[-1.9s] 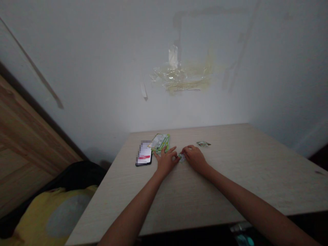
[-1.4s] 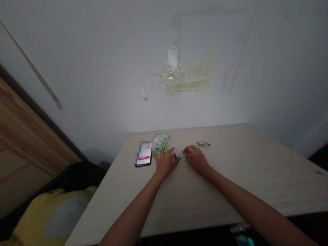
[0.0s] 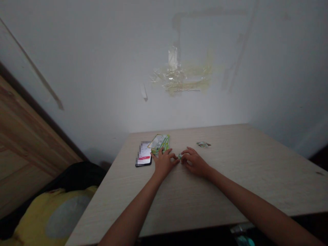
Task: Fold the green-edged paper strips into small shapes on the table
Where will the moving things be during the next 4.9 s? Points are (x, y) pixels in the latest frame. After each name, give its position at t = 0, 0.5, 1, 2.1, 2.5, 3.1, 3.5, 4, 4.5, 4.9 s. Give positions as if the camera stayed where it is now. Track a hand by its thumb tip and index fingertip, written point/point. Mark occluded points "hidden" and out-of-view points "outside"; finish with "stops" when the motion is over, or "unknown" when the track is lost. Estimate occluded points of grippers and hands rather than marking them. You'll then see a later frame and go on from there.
right hand: (186, 163)/(183, 164) (187, 159)/(184, 161) (186, 157)/(183, 156) (185, 156)/(181, 152) (183, 160)/(182, 154) (184, 161)/(182, 155) (185, 159)/(183, 154) (187, 154)/(185, 153) (185, 158)/(183, 157) (187, 159)/(182, 159)

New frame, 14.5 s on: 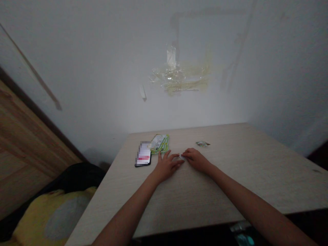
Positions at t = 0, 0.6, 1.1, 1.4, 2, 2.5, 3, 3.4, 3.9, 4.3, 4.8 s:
left hand: (180, 166)/(184, 162) (178, 161)/(181, 157) (180, 166)/(182, 160) (181, 167)/(184, 162) (179, 164)/(180, 158) (178, 161)/(180, 157) (176, 159)/(177, 155) (176, 159)/(177, 156) (178, 161)/(178, 157) (178, 161)/(178, 161) (179, 161)/(179, 162)

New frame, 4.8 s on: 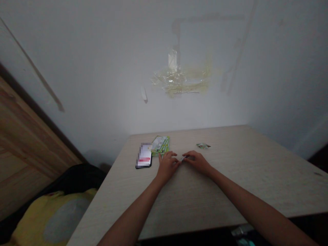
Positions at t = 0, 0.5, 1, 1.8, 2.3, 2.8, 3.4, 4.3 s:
right hand: (185, 159)/(183, 156) (184, 161)/(182, 156) (183, 161)/(182, 157) (183, 160)/(182, 157) (184, 159)/(182, 157) (185, 160)/(182, 159) (186, 162)/(182, 161) (187, 161)/(183, 164)

